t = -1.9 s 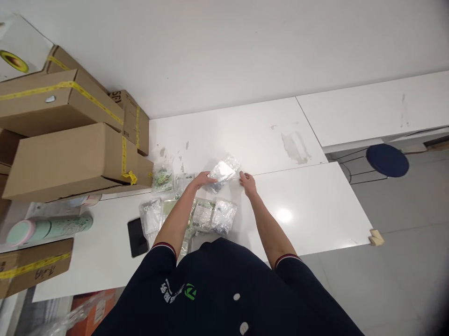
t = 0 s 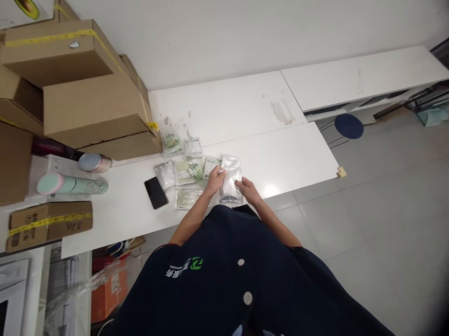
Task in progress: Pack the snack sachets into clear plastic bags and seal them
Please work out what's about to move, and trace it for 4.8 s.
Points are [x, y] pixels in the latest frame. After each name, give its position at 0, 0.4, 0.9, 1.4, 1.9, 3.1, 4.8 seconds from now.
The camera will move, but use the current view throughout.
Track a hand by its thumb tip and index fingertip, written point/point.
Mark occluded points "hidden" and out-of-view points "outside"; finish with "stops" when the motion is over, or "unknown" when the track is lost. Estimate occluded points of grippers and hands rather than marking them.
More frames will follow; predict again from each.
silver foil sachet: [231, 183] [247, 163] [254, 144] [265, 135] [276, 165] hidden [256, 142]
silver foil sachet: [227, 175] [227, 175] [227, 175] [230, 167] [244, 169] [241, 161] [241, 161]
green and white printed sachet: [211, 166] [211, 166] [211, 166] [211, 166] [211, 166] [222, 147] [212, 145]
clear plastic bag: [231, 178] [247, 159] [253, 137] [272, 124] [271, 155] [266, 139] hidden
left hand: [226, 170]/[224, 173] [244, 149]/[243, 151] [218, 158]/[219, 159] [233, 152]/[229, 156] [244, 160]/[240, 164] [218, 143]/[219, 145] [186, 132]/[185, 141]
right hand: [236, 180]/[237, 182] [257, 145]/[252, 154] [258, 128]/[255, 135] [288, 116]/[286, 121] [253, 142]/[250, 145] [265, 121]/[266, 126] unknown

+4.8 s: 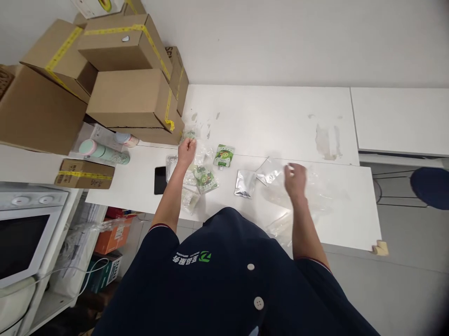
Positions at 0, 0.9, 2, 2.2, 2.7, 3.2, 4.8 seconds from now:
white-backed green sachet: [201, 155] [214, 157] stops
green and white printed sachet: [205, 179] [209, 182] [228, 160] [232, 155] stops
silver foil sachet: [171, 166] [171, 166] [171, 166] [171, 166] [171, 166] [171, 166] [182, 167]
clear plastic bag: hidden [230, 202] [242, 186] [243, 198] [244, 198] [254, 184] [281, 177]
left hand: [196, 139]/[193, 147] [199, 172]/[198, 172] [190, 204]/[192, 211] [194, 195]/[198, 202] [240, 194]/[238, 203] unknown

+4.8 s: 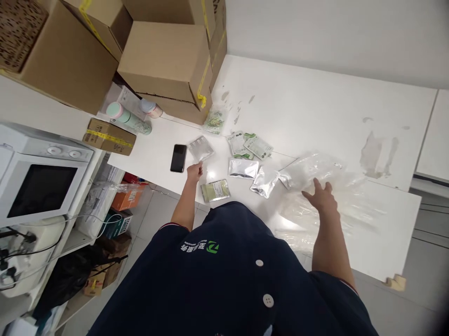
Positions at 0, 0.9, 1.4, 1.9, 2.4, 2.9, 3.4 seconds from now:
pale green and silver sachet: [215, 190] [215, 190] [215, 190] [215, 190] [219, 191] [221, 191] [237, 171]
silver foil sachet: [201, 148] [218, 154] stops
clear plastic bag: [201, 149] [219, 152] [221, 160] hidden hidden hidden hidden
clear plastic bag: hidden hidden hidden hidden [286, 190] [384, 174] [340, 184]
left hand: [203, 159]/[199, 164] [210, 140]/[209, 146] [218, 129]/[212, 133] unknown
right hand: [304, 189]/[316, 179] [264, 161]/[259, 160] [276, 177]/[273, 174] [272, 184]/[268, 178] [274, 190]/[287, 171] [363, 194]/[378, 178] [321, 186]/[334, 180]

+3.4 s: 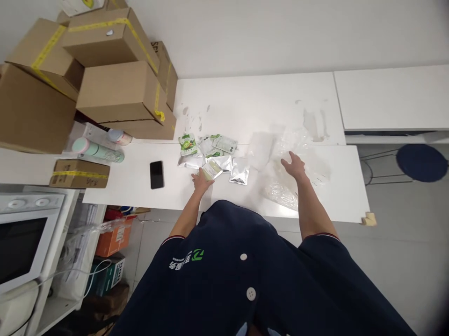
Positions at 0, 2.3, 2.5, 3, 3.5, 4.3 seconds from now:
pale green and silver sachet: [212, 169] [211, 168] [211, 168] [211, 168] [229, 168] [195, 164]
clear bubble wrap bag: [261, 149] [196, 155] [189, 156] [172, 160] [190, 169] [200, 174]
left hand: [214, 182]/[202, 170] [177, 163]/[182, 159] [171, 166]/[175, 162] [158, 174]/[160, 170] [195, 186]/[197, 191] [192, 192]/[195, 183]
right hand: [282, 160]/[290, 153] [207, 161]/[208, 160] [185, 171]/[202, 160] [184, 161]/[185, 159] [236, 166]/[244, 159] [207, 164]/[212, 164]

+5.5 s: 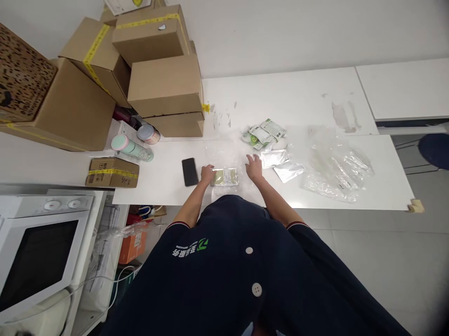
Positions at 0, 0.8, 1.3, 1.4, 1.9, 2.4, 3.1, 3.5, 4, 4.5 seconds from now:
pale green and silver sachet: [224, 176] [226, 178] [224, 178] [224, 177] [221, 176] [218, 173] [219, 175] [214, 169] [217, 171] [229, 181]
clear bubble wrap bag: [229, 166] [229, 166] [228, 166] [229, 166] [225, 163] [218, 165] [219, 166] [216, 167] [220, 166] [231, 173]
left hand: [216, 172]/[214, 167] [217, 193]/[216, 190] [215, 191]/[216, 192] [215, 191]/[216, 192] [213, 187]/[219, 182] [209, 167]/[210, 171] [221, 181]/[219, 173] [213, 172]/[212, 170] [215, 173]/[210, 171] [229, 183]/[223, 177]
right hand: [248, 164]/[247, 156] [235, 183]/[227, 180] [233, 194]/[225, 182] [234, 193]/[224, 183] [233, 184]/[224, 180] [224, 164]/[222, 161] [228, 177]/[222, 174] [223, 164]/[218, 162] [227, 170]/[222, 166] [237, 166]/[241, 168]

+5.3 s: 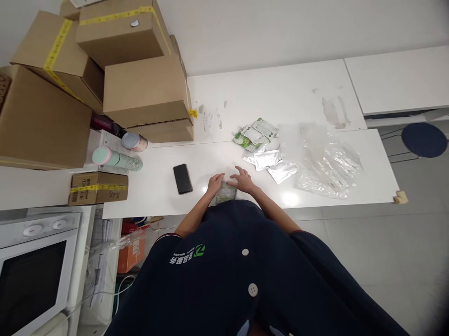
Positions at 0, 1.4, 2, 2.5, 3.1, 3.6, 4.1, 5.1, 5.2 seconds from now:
pale green and silver sachet: [226, 191] [206, 167] [200, 146] stops
clear bubble wrap bag: [226, 189] [206, 167] [200, 145] stops
clear plastic bag: hidden hidden hidden [325, 149] [332, 152] [308, 144] [258, 166] [235, 149] [236, 152]
left hand: [223, 176]/[225, 174] [211, 169]/[207, 168] [198, 151]/[209, 158] [205, 150]/[215, 160] [250, 173]/[247, 175] [244, 175]/[242, 178] [241, 169]/[240, 167] [219, 170]/[207, 161] [219, 172]/[208, 163]
right hand: [229, 183]/[230, 177] [210, 163]/[203, 158] [244, 186]/[240, 182] [279, 174]/[277, 175] [332, 157]/[326, 158] [308, 137]/[304, 141] [268, 160]/[264, 166] [260, 110]/[259, 117] [265, 118]/[266, 120]

